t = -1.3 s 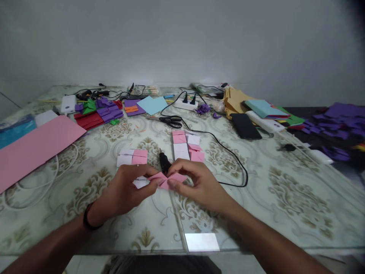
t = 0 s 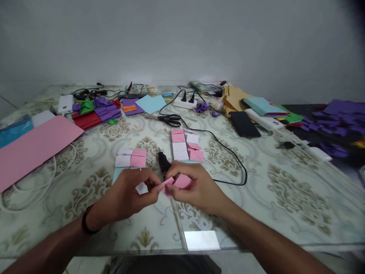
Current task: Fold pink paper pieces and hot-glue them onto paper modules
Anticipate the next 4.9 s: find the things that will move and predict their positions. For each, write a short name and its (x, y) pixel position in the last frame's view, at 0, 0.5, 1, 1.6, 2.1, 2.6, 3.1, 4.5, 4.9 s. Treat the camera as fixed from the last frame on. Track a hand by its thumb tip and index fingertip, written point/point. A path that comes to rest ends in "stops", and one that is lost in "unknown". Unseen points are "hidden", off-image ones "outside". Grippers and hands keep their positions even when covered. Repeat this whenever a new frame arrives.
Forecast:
folded pink paper piece: (172, 183) (168, 175) (161, 171) (160, 166) (161, 174) (164, 185) (164, 188) (164, 183) (164, 177)
left hand: (160, 185)/(159, 191) (154, 174)/(152, 183) (156, 170)/(154, 158) (156, 168)/(151, 167) (148, 160)/(154, 171) (156, 175)/(165, 171) (157, 175)/(159, 180) (156, 178)/(160, 185) (150, 174)/(155, 180)
right hand: (167, 187)/(167, 187) (173, 173)/(173, 173) (170, 180)/(164, 169) (173, 167)/(170, 162) (171, 171)/(167, 174) (164, 176)/(166, 180) (165, 181)/(165, 183) (166, 182)/(166, 186) (173, 178)/(173, 183)

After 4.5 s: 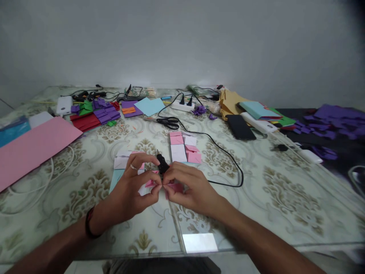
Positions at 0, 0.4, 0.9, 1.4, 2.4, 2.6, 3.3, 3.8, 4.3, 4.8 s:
folded pink paper piece: (163, 185) (163, 179) (166, 183) (164, 190) (159, 172) (160, 171) (159, 174) (163, 182) (164, 166) (163, 169)
left hand: (155, 180)/(159, 187) (149, 176)/(154, 182) (155, 180)/(158, 181) (157, 179)/(160, 186) (154, 176)/(156, 165) (153, 176)/(156, 163) (144, 166)/(148, 169) (148, 174)/(152, 177) (150, 165)/(153, 161) (155, 175)/(159, 165)
right hand: (165, 184)/(164, 188) (171, 180)/(172, 185) (170, 182)/(169, 186) (166, 184)/(166, 188) (171, 175)/(168, 177) (170, 172)/(170, 174) (177, 172)/(171, 176) (165, 183)/(167, 177) (169, 168)/(168, 167) (165, 175)/(168, 176)

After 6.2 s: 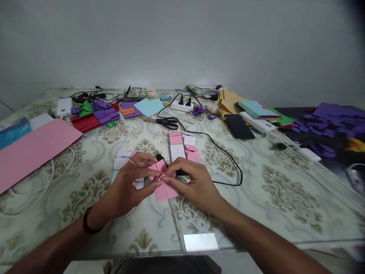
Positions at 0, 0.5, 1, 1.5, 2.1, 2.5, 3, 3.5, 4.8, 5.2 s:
folded pink paper piece: (163, 180) (161, 182) (163, 181) (162, 176) (160, 180) (159, 185) (160, 180) (160, 179) (155, 169) (154, 168)
left hand: (159, 180)/(163, 176) (158, 178)/(159, 178) (155, 175)/(155, 179) (158, 176)/(158, 175) (153, 180)/(154, 183) (152, 182)/(155, 189) (161, 181)/(157, 183) (164, 192)/(165, 169) (146, 164)/(146, 170) unknown
right hand: (161, 178)/(166, 177) (160, 181)/(162, 182) (167, 174)/(164, 171) (167, 182)/(165, 176) (164, 186)/(164, 171) (162, 183)/(163, 182) (162, 176)/(165, 181) (164, 175)/(169, 186) (165, 175)/(160, 164) (167, 176)/(159, 164)

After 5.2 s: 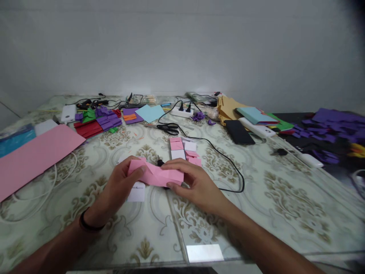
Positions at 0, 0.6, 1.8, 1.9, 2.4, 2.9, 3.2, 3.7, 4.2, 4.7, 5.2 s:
folded pink paper piece: (156, 174) (154, 179) (162, 184) (162, 183) (160, 191) (156, 185) (154, 189) (155, 187) (148, 119) (150, 84) (155, 94)
right hand: (168, 182)/(160, 170) (162, 184)/(158, 173) (165, 181)/(160, 175) (166, 180)/(161, 172) (167, 185)/(158, 181) (170, 178)/(160, 176) (162, 191)/(155, 179) (164, 187)/(164, 189) (165, 122)/(162, 123) (163, 97)/(166, 98) (167, 82)/(175, 60)

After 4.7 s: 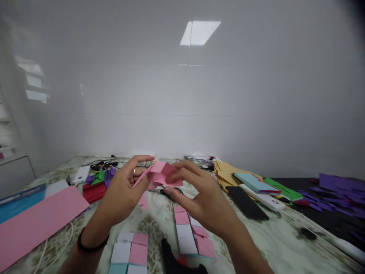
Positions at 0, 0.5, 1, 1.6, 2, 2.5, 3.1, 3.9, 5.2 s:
folded pink paper piece: (159, 174) (162, 182) (165, 187) (166, 188) (168, 186) (170, 184) (165, 186) (164, 189) (166, 205)
left hand: (156, 174)/(154, 160) (167, 177)/(161, 166) (167, 183)/(164, 175) (167, 181)/(164, 173) (159, 175)/(162, 167) (150, 183)/(164, 171) (163, 174)/(158, 173) (158, 171)/(157, 174) (164, 181)/(166, 185)
right hand: (168, 184)/(169, 187) (169, 176)/(173, 164) (167, 178)/(169, 178) (167, 179)/(171, 182) (176, 173)/(173, 167) (182, 178)/(175, 171) (169, 176)/(171, 170) (170, 171)/(170, 174) (166, 185)/(168, 185)

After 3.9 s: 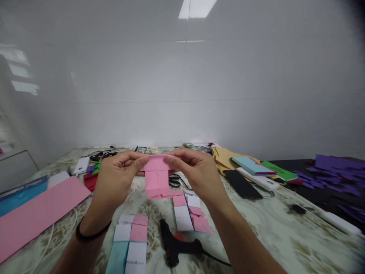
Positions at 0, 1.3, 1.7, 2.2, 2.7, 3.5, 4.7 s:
folded pink paper piece: (157, 174) (159, 189) (166, 185) (167, 183) (168, 186) (155, 164) (149, 167)
left hand: (151, 156)/(150, 159) (157, 166)/(159, 170) (156, 168)/(156, 172) (154, 168)/(153, 169) (155, 169)/(152, 174) (154, 163)/(150, 158) (151, 161)/(145, 174)
right hand: (163, 156)/(164, 159) (159, 170)/(161, 170) (164, 164)/(165, 168) (163, 166)/(163, 168) (160, 168)/(159, 172) (155, 172)/(166, 153) (159, 174)/(152, 169)

